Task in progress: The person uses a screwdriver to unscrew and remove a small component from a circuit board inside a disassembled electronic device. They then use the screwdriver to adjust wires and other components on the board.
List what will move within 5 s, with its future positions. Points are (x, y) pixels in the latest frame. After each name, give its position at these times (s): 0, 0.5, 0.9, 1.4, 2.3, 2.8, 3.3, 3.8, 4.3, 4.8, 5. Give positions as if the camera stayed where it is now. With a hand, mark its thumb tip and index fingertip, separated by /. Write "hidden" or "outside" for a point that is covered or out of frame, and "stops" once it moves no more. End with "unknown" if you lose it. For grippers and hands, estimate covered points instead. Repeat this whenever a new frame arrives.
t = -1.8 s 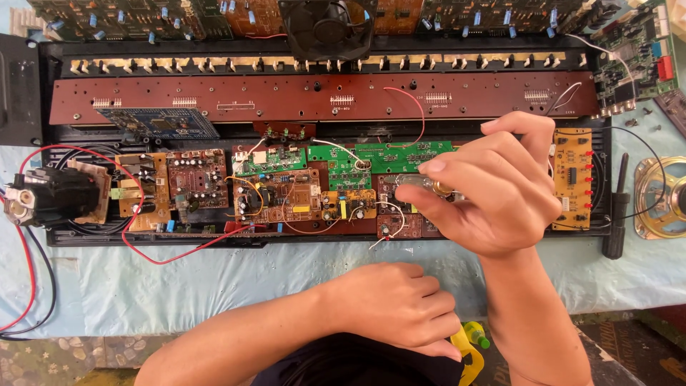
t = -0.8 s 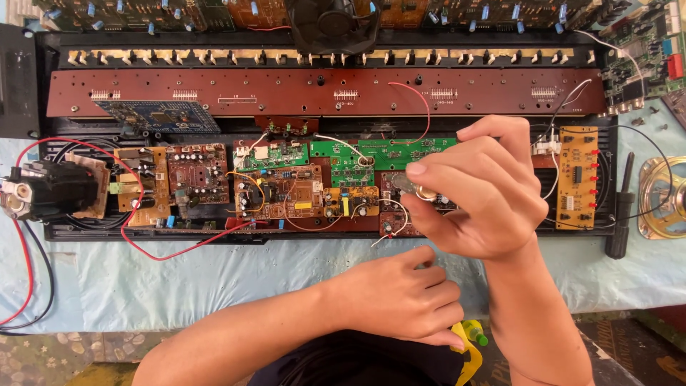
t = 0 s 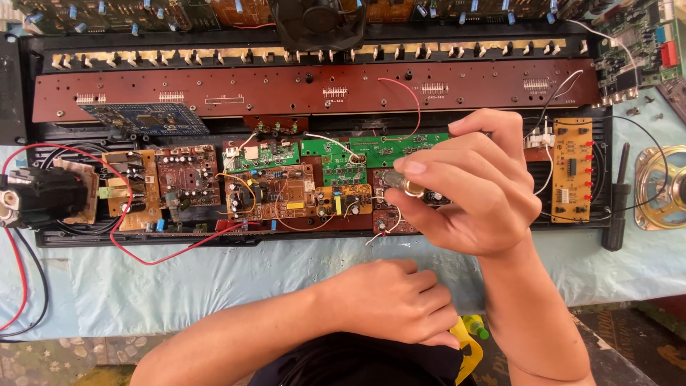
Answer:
clear tester screwdriver with brass cap: (402, 183) (435, 195) (446, 202) (597, 214) (424, 250) stops
left hand: (463, 346)/(425, 311) (464, 347)/(424, 312) (464, 345)/(427, 312) (427, 279)/(384, 268) (359, 238)/(364, 239) stops
right hand: (397, 188)/(413, 171) (440, 205)/(460, 185) (467, 210)/(481, 190) (674, 255)/(684, 206) (407, 245)/(404, 219) (406, 241)/(404, 217) (406, 238)/(404, 222) (404, 241)/(403, 224) (408, 231)/(403, 221) stops

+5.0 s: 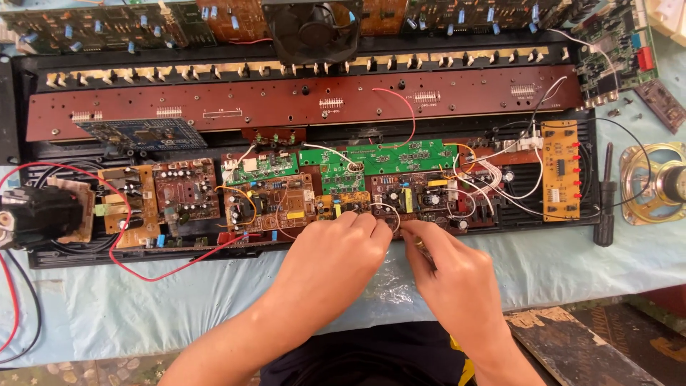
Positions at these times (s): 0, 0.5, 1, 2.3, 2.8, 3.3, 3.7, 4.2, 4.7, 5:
clear tester screwdriver with brass cap: (422, 249) (422, 244) (422, 248) (474, 206) (416, 202) (402, 200) (397, 212) (403, 222) (409, 214) (387, 215)
left hand: (358, 244)/(369, 244) (357, 245)/(370, 245) (358, 244)/(371, 243) (361, 230)/(353, 253) (337, 292)/(327, 292) (347, 300)/(337, 296) (346, 310)/(336, 301) (350, 305)/(342, 300) (356, 300)/(350, 291) (357, 289)/(361, 282)
right hand: (411, 238)/(406, 226) (411, 231)/(405, 222) (410, 235)/(405, 226) (498, 189)/(472, 190) (417, 211)/(433, 186) (398, 205)/(408, 181) (406, 219)/(407, 199) (401, 233)/(426, 202) (414, 221)/(424, 201) (393, 230)/(407, 217)

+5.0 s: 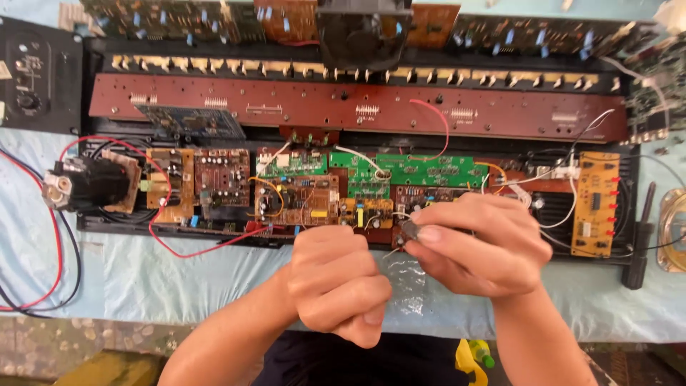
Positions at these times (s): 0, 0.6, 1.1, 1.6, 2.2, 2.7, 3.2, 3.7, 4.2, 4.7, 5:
clear tester screwdriver with brass cap: (409, 231) (424, 235) (433, 252) (421, 249) (430, 248) (424, 248) (427, 250) (442, 247) (440, 242) (435, 257) (435, 265)
left hand: (373, 298)/(376, 291) (392, 262)/(426, 249) (399, 265)/(429, 252) (412, 264)/(426, 259) (414, 263)/(431, 259) (429, 261)/(439, 262) (428, 262)/(434, 256) (409, 266)/(447, 256) (432, 253)/(442, 252) (430, 262)/(427, 244) (434, 266)/(435, 237)
right hand: (414, 245)/(429, 235) (423, 253)/(431, 237) (430, 270)/(444, 237) (442, 253)/(432, 229) (461, 260)/(436, 230) (461, 262)/(433, 231) (469, 268)/(439, 229) (458, 266)/(439, 228) (453, 260)/(441, 229) (463, 262)/(449, 247) (478, 269)/(472, 254)

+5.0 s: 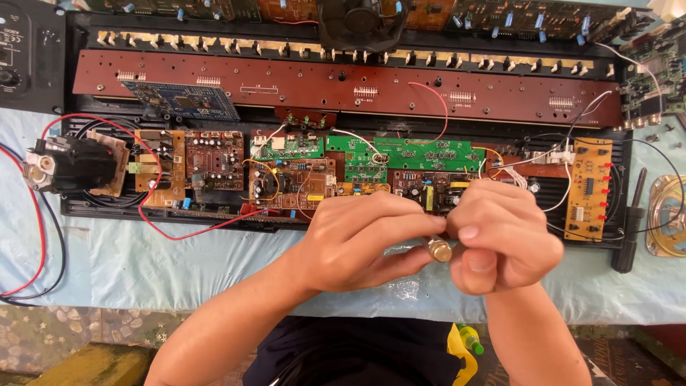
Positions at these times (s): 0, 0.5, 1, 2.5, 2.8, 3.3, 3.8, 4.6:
clear tester screwdriver with brass cap: (436, 247) (439, 234) (438, 232) (474, 224) (435, 226) (423, 212) (416, 220) (485, 240)
left hand: (434, 247)/(436, 219) (434, 243)/(440, 209) (435, 242)/(441, 211) (467, 270)/(476, 234) (457, 349)/(471, 235) (366, 384)/(424, 211) outside/(421, 286) (440, 267)/(455, 237)
right hand: (479, 250)/(471, 236) (462, 257)/(455, 237) (489, 324)/(445, 237) (526, 345)/(455, 241) (529, 337)/(455, 242) (421, 218)/(425, 208) (419, 236)/(418, 202) (579, 229)/(544, 215)

